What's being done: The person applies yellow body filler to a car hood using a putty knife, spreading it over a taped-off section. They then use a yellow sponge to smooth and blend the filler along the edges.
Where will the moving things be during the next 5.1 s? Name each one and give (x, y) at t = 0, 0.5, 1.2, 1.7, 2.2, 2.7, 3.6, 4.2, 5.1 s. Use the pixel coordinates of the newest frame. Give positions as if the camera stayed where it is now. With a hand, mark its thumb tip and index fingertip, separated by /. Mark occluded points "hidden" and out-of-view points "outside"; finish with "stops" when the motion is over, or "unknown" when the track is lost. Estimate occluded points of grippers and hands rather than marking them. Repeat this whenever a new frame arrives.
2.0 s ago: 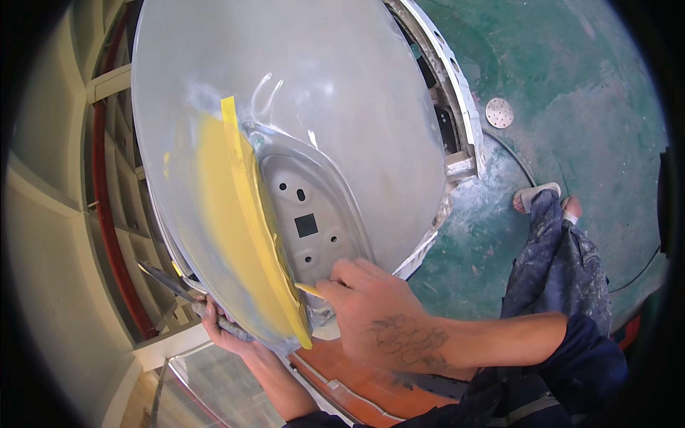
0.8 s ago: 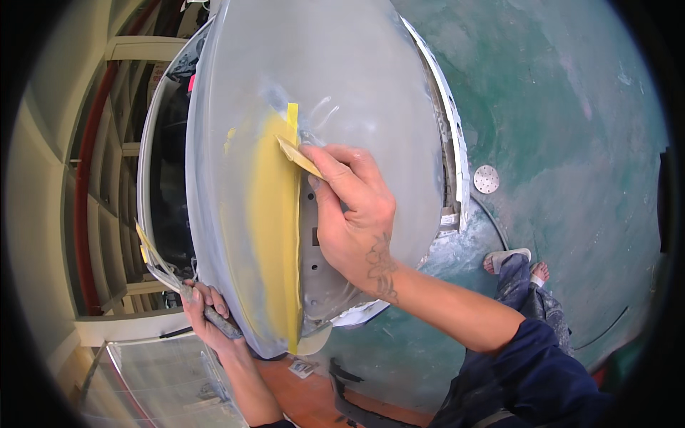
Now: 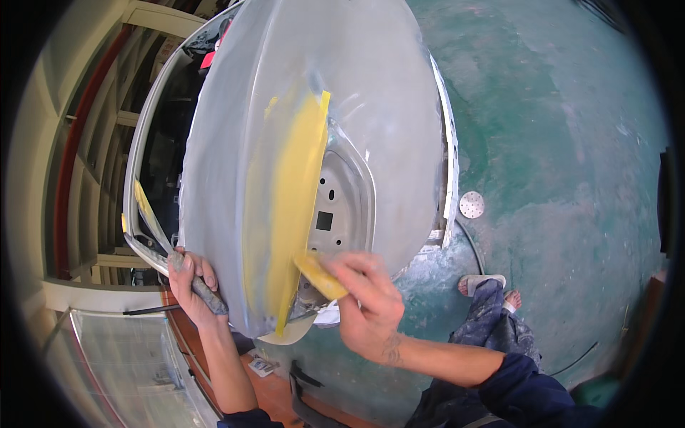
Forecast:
yellow plastic filler spreader: (320, 275) (323, 141) (291, 352) (325, 123) (279, 299) (318, 315) (280, 361) (278, 345) (340, 163)
wide metal putty knife: (171, 254) (167, 255) (167, 251) (165, 254) (164, 251) (164, 252) (160, 251) (160, 247) (157, 253)
left hand: (184, 259)/(183, 248) (180, 264)/(178, 252) (181, 260)/(179, 248) (178, 262)/(177, 249) (180, 260)/(178, 247) (177, 261)/(176, 248) (169, 257)/(172, 247) (168, 257)/(173, 251) (172, 261)/(172, 250)
right hand: (338, 286)/(327, 261) (339, 162)/(328, 135) (315, 348)/(301, 335) (349, 150)/(337, 121) (309, 306)/(290, 287) (334, 328)/(324, 307) (286, 377)/(293, 344) (287, 365)/(287, 333) (352, 190)/(344, 171)

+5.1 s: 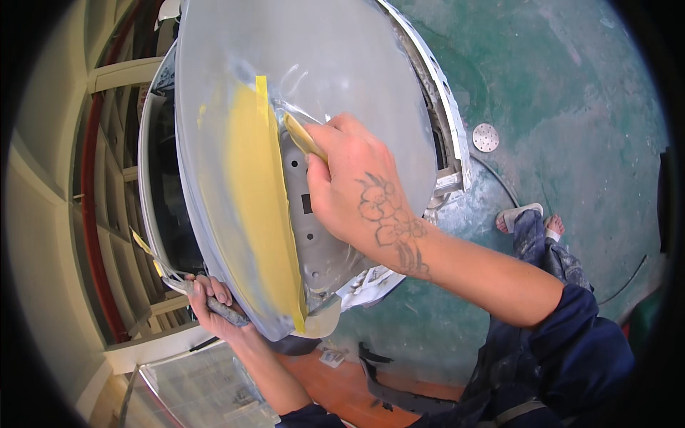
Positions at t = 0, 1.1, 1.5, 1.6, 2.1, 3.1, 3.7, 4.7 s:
yellow plastic filler spreader: (303, 138) (323, 315) (286, 98) (281, 98) (303, 321) (327, 394) (271, 94) (288, 122)
wide metal putty knife: (180, 281) (186, 280) (188, 279) (188, 279) (186, 281) (295, 345) (207, 327) (219, 339)
left hand: (195, 284)/(193, 274) (199, 284)/(196, 273) (201, 282)/(198, 271) (201, 283)/(197, 271) (202, 284)/(198, 272) (342, 359)/(312, 349) (245, 327)/(239, 326) (258, 339)/(252, 337)
right hand: (325, 160)/(311, 144) (362, 317)/(335, 297) (313, 128)/(295, 93) (308, 125)/(288, 94) (335, 318)/(305, 308) (360, 376)/(326, 368) (305, 104)/(278, 89) (321, 137)/(284, 116)

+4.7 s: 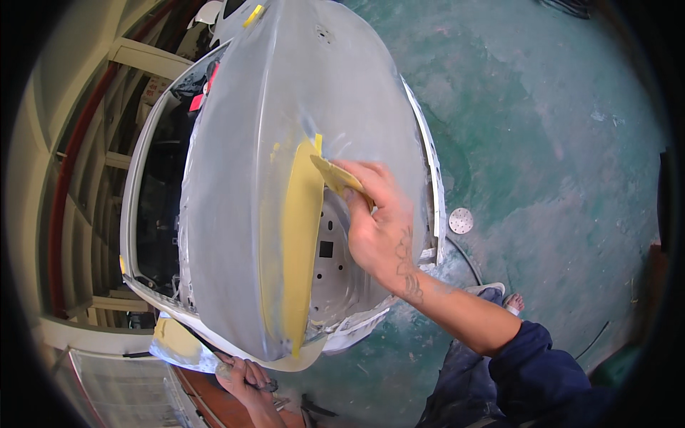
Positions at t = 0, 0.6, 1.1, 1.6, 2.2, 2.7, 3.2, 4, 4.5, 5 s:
yellow plastic filler spreader: (337, 178) (308, 258) (329, 137) (293, 323) (340, 276) (314, 169) (299, 363) (290, 277) (318, 355) (339, 155)
wide metal putty knife: (194, 352) (211, 382) (210, 387) (216, 394) (222, 405) (219, 410) (214, 403) (210, 398) (202, 402) (200, 393)
left hand: (235, 360)/(228, 358) (244, 394)/(252, 410) (243, 399)/(251, 413) (253, 398)/(249, 397) (261, 410)/(258, 409) (256, 413)/(256, 415) (244, 413)/(251, 420) (247, 406)/(244, 408) (241, 406)/(237, 406) (233, 403)/(238, 421)
right hand: (359, 197)/(337, 172) (343, 248)/(317, 228) (344, 151)/(326, 129) (324, 328)/(295, 306) (362, 287)/(339, 265) (339, 187)/(318, 164) (327, 359)/(304, 344) (319, 290)/(296, 262) (343, 355)/(324, 337) (355, 177)/(340, 151)

